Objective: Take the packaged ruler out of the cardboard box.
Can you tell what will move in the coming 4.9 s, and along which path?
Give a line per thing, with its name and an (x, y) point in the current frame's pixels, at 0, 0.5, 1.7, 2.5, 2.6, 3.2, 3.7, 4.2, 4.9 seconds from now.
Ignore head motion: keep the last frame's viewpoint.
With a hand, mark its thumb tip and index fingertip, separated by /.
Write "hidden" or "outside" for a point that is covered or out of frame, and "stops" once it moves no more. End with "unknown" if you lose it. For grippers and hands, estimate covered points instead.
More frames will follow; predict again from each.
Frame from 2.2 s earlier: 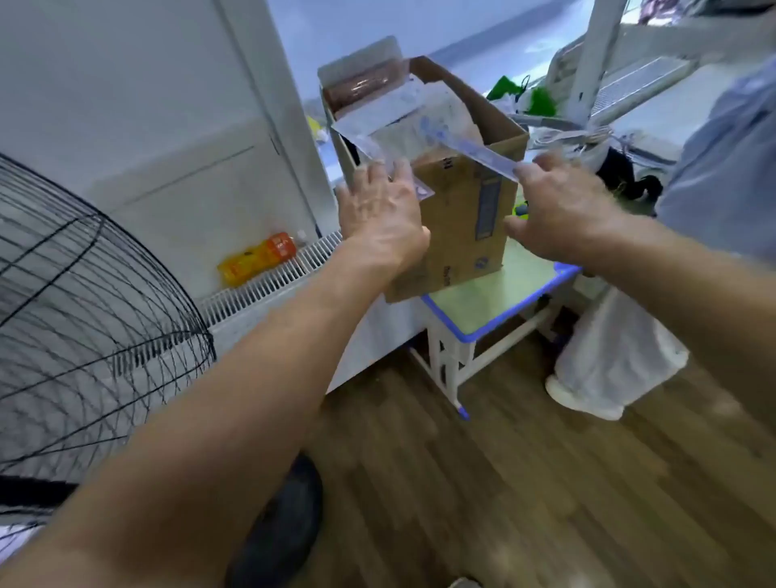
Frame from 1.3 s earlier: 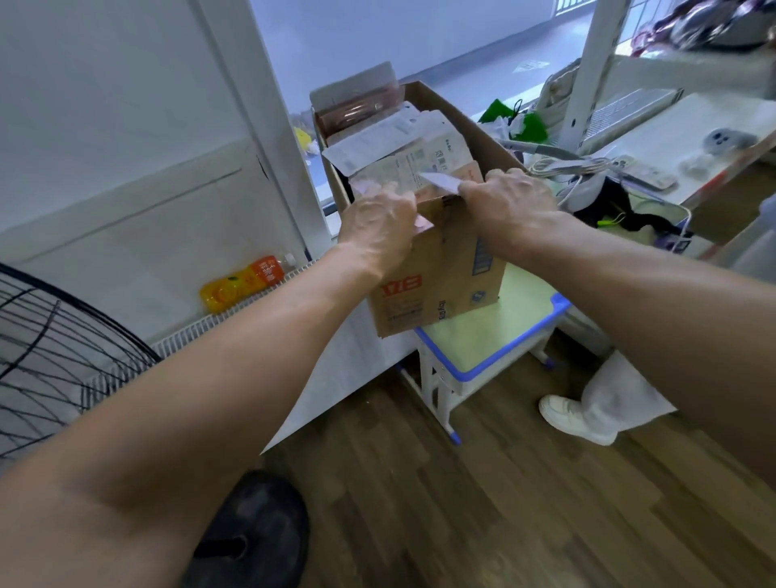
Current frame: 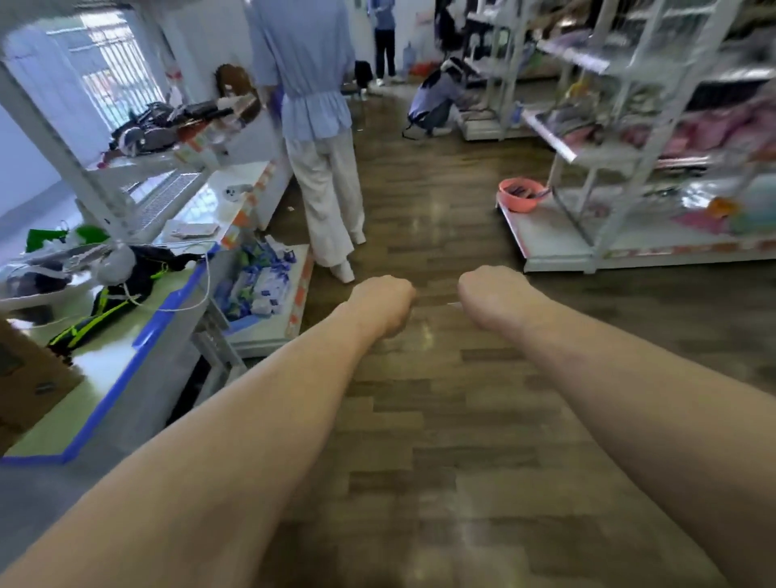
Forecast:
left hand: (397, 306)/(408, 303) (515, 226)/(514, 234) (543, 37)/(547, 40) (541, 10)/(546, 11) (533, 8)/(538, 9) (515, 3)/(519, 4) outside (567, 3)/(570, 5) (607, 5)/(603, 11)
right hand: (472, 297)/(468, 294) (602, 225)/(584, 225) (585, 38)/(580, 44) (570, 10)/(565, 12) (562, 6)/(557, 9) (538, 9)/(535, 9) (555, 3)/(553, 4) (585, 2)/(587, 2) (613, 9)/(613, 14)

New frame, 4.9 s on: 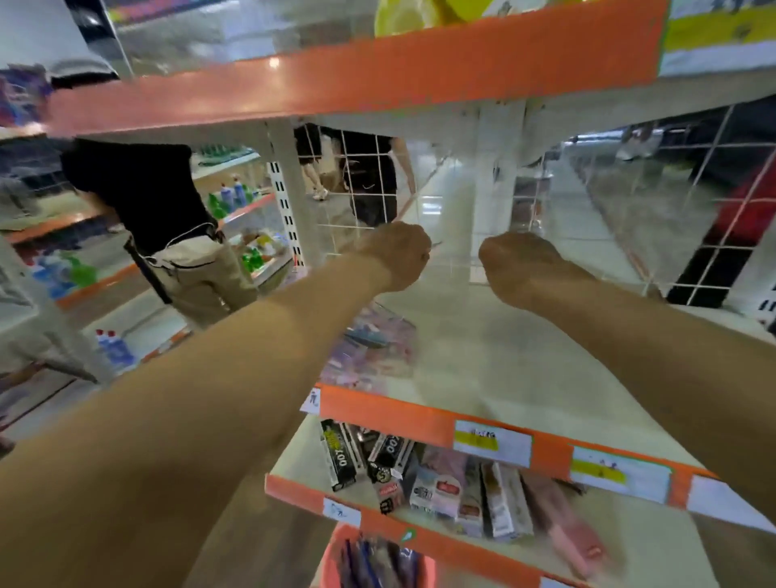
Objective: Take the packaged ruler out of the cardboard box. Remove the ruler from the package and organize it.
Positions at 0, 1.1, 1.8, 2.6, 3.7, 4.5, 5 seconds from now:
pink packaged ruler: (434, 245) (645, 319) (729, 364) hidden hidden hidden hidden
blue packaged ruler: hidden (656, 324) (734, 368) hidden hidden hidden hidden
green-patterned packaged ruler: hidden hidden hidden hidden (336, 307) (306, 325) (306, 325)
left hand: (421, 242)/(408, 257) (661, 302)/(661, 310) (596, 316)/(595, 320) (315, 295)/(322, 298) (332, 296)/(334, 295) (295, 305)/(291, 294) (301, 303)/(301, 294)
right hand: (511, 265)/(498, 270) (659, 319)/(642, 345) (748, 384)/outside (368, 330)/(375, 322) (365, 295)/(369, 313) (384, 313)/(399, 304) (403, 307)/(423, 296)

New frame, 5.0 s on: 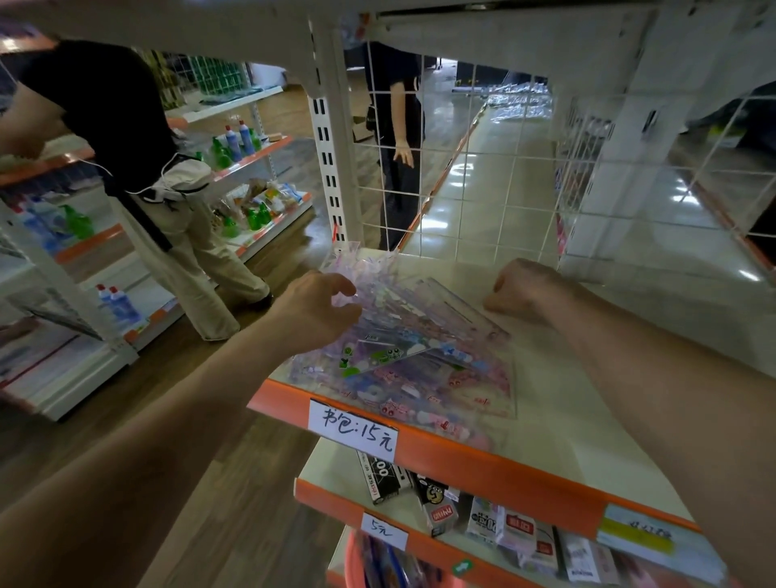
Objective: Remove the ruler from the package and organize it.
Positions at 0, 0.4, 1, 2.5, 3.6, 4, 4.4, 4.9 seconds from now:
bunch of pink packaged rulers: hidden hidden hidden (345, 278) (328, 273) (276, 311) (293, 293) (311, 305)
clear packaged ruler: (467, 309) (472, 294) (468, 250) (437, 350) (366, 339) hidden hidden hidden
left hand: (359, 300)/(356, 285) (387, 285)/(385, 273) (375, 277)/(374, 255) (343, 291)/(338, 308) (360, 276)/(361, 290) (292, 293)/(292, 303) (319, 290)/(321, 297) (329, 281)/(341, 297)
right hand: (479, 305)/(500, 290) (456, 298)/(484, 282) (486, 265)/(482, 263) (459, 329)/(441, 315) (360, 282)/(373, 328) (331, 324)/(365, 317) (397, 293)/(396, 302) (389, 338)/(408, 336)

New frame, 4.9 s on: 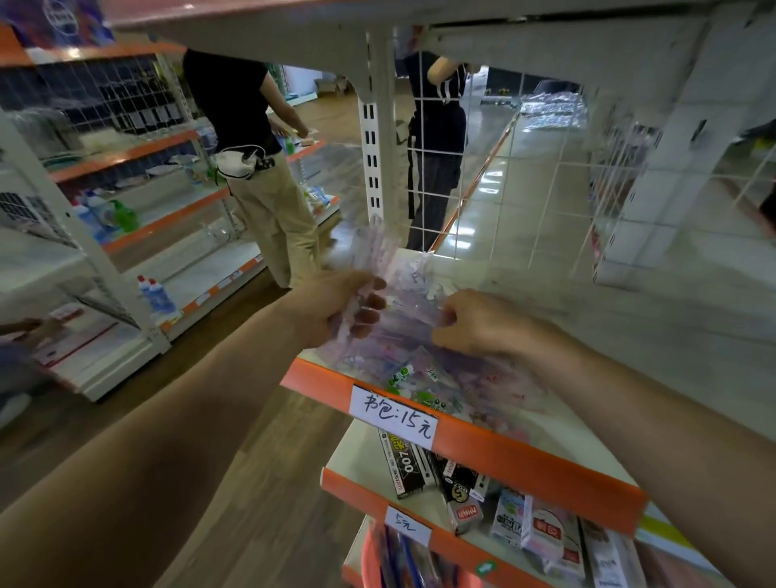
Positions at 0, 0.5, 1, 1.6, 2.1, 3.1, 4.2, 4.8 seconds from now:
bunch of pink packaged rulers: (356, 297) (444, 287) (407, 288) outside outside outside outside hidden
left hand: (374, 275)/(385, 291) (443, 264)/(456, 271) (420, 267)/(417, 270) outside outside outside (651, 310)/(647, 315) (364, 303)/(339, 288)
right hand: (428, 332)/(447, 331) (488, 335)/(508, 343) (478, 340)/(506, 350) outside/(766, 390) outside outside (753, 389)/(725, 358) (446, 353)/(454, 333)

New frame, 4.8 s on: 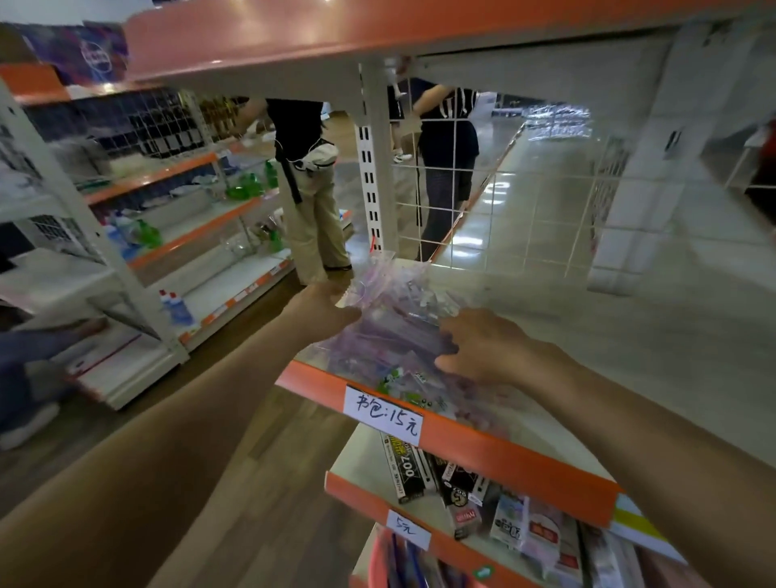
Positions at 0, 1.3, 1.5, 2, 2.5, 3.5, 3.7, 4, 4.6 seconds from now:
bunch of clear packaged rulers: hidden (321, 319) (323, 321) (350, 317) (302, 329) (312, 317) (332, 292) (344, 305) (393, 302)
left hand: (358, 310)/(337, 296) (343, 311)/(348, 309) (342, 314)/(346, 312) (376, 276)/(377, 291) (315, 294)/(321, 304) (343, 288)/(333, 299) (371, 303)/(341, 312) (382, 327)/(366, 304) (407, 265)/(405, 273)
right hand: (435, 356)/(444, 337) (435, 368)/(437, 347) (441, 375)/(439, 346) (420, 298)/(411, 315) (417, 356)/(402, 335) (382, 329)/(404, 322) (398, 335)/(405, 321) (452, 338)/(465, 337) (487, 304)/(483, 307)

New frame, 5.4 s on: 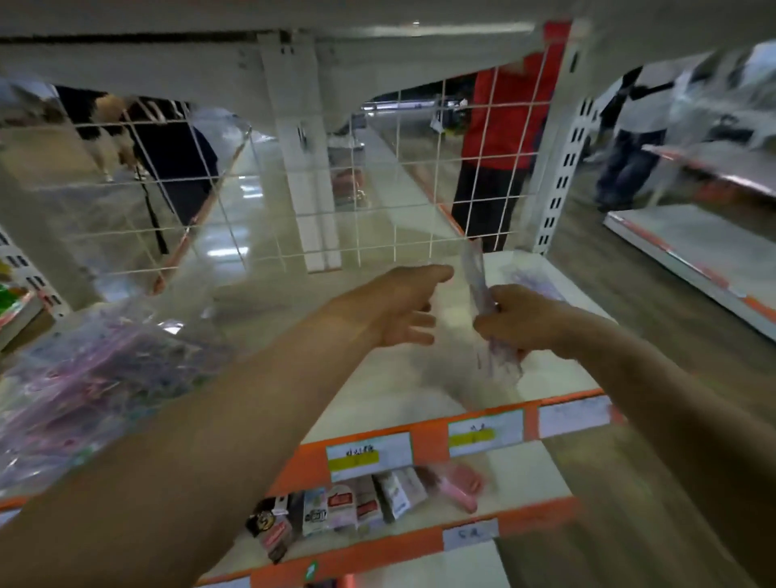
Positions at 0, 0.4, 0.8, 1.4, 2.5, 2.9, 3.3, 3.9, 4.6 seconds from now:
bunch of clear packaged rulers: (487, 318) (509, 326) hidden hidden hidden hidden hidden hidden hidden
pink packaged ruler: hidden hidden hidden hidden outside outside (1, 392) outside outside
green-patterned packaged ruler: hidden hidden hidden hidden hidden hidden hidden (154, 350) (188, 305)
left hand: (453, 276)/(440, 290) (267, 258)/(271, 262) (63, 389)/(44, 353) outside outside (4, 324)/(13, 361) (71, 405)/(61, 383) (28, 363)/(39, 374) (28, 362)/(17, 375)
right hand: (474, 323)/(473, 319) (490, 285)/(495, 290) (105, 440)/(110, 411) (41, 450)/(76, 429) (140, 401)/(143, 373) (139, 383)/(167, 335) (163, 353)/(164, 356) (166, 355)/(176, 366) (209, 317)/(202, 316)

